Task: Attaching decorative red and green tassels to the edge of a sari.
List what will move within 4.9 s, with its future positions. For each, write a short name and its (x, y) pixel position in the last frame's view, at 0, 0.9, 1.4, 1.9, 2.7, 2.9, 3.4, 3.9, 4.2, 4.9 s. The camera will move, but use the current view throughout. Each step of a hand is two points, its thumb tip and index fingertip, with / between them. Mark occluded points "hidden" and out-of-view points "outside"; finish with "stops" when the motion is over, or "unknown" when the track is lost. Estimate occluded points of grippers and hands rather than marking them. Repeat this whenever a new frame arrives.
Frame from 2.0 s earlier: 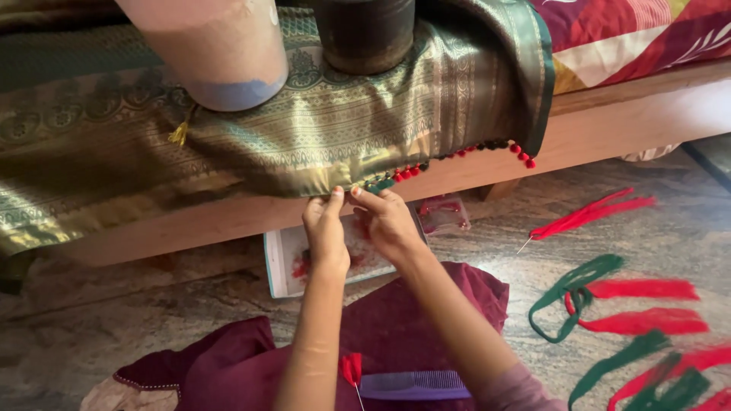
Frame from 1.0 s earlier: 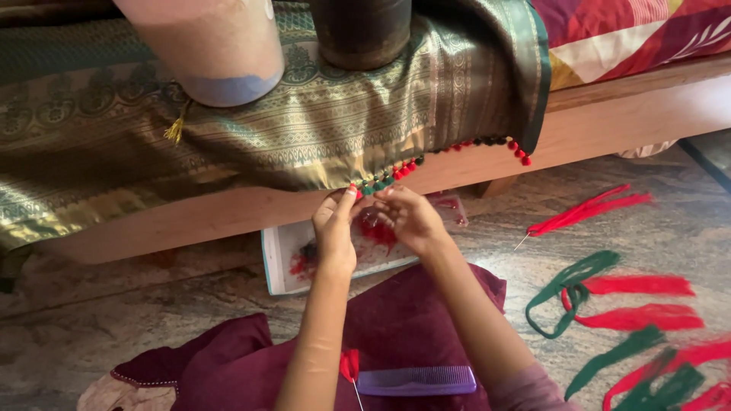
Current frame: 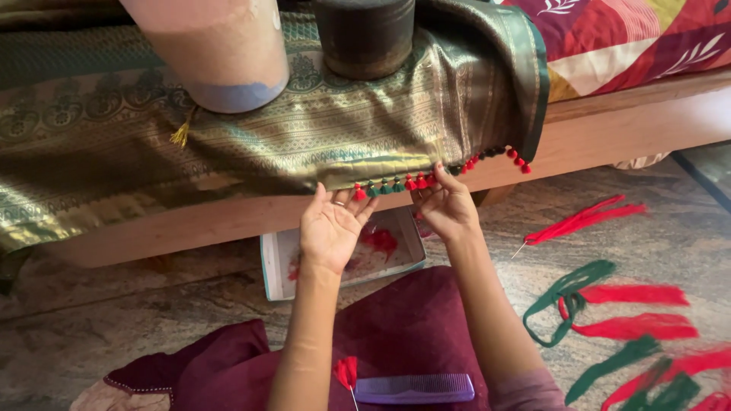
green and gold sari: (311, 128) (310, 122) (288, 118) stops
needle with red thread bundle: hidden hidden outside outside outside outside (356, 409) (338, 364) (345, 368) (350, 344)
left hand: (320, 184)/(338, 182) (380, 183)/(386, 183) (374, 199)/(384, 190) (247, 329)/(260, 311) (214, 351)/(236, 322) (210, 344)/(233, 311) (224, 327)/(240, 299) (310, 329)/(321, 319) (341, 339)/(353, 333) (349, 335)/(348, 335)
right hand: (439, 163)/(437, 164) (436, 161)/(432, 165) (443, 182)/(439, 181) (501, 260)/(497, 256) (466, 252)/(464, 250) (395, 370)/(384, 368) outside/(384, 403) (360, 350)/(362, 345) (364, 327)/(365, 329) (357, 307)/(357, 310)

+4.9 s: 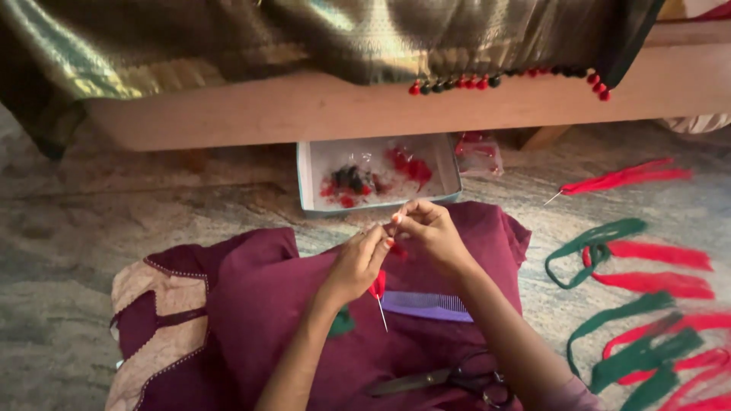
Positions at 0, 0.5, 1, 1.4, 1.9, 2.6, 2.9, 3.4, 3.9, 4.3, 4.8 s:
green and gold sari: (320, 34) (320, 34) (320, 34) (320, 34) (329, 57) (326, 52) (326, 47) (330, 44) (328, 49) stops
needle with red thread bundle: (394, 243) (402, 217) (398, 207) (420, 178) (395, 161) (400, 150) stops
left hand: (390, 240)/(386, 242) (387, 208)/(387, 216) (377, 198)/(388, 212) (384, 180)/(368, 192) (381, 120)/(381, 126) (384, 107)/(385, 112) (386, 104)/(388, 107) (385, 94)/(387, 105) (387, 100)/(390, 112) stops
right hand: (399, 217)/(398, 220) (411, 194)/(414, 196) (418, 184)/(420, 188) (429, 151)/(427, 158) (394, 147)/(392, 139) (398, 125)/(397, 128) (398, 121)/(396, 123) (400, 114)/(397, 115) (398, 121)/(396, 122) stops

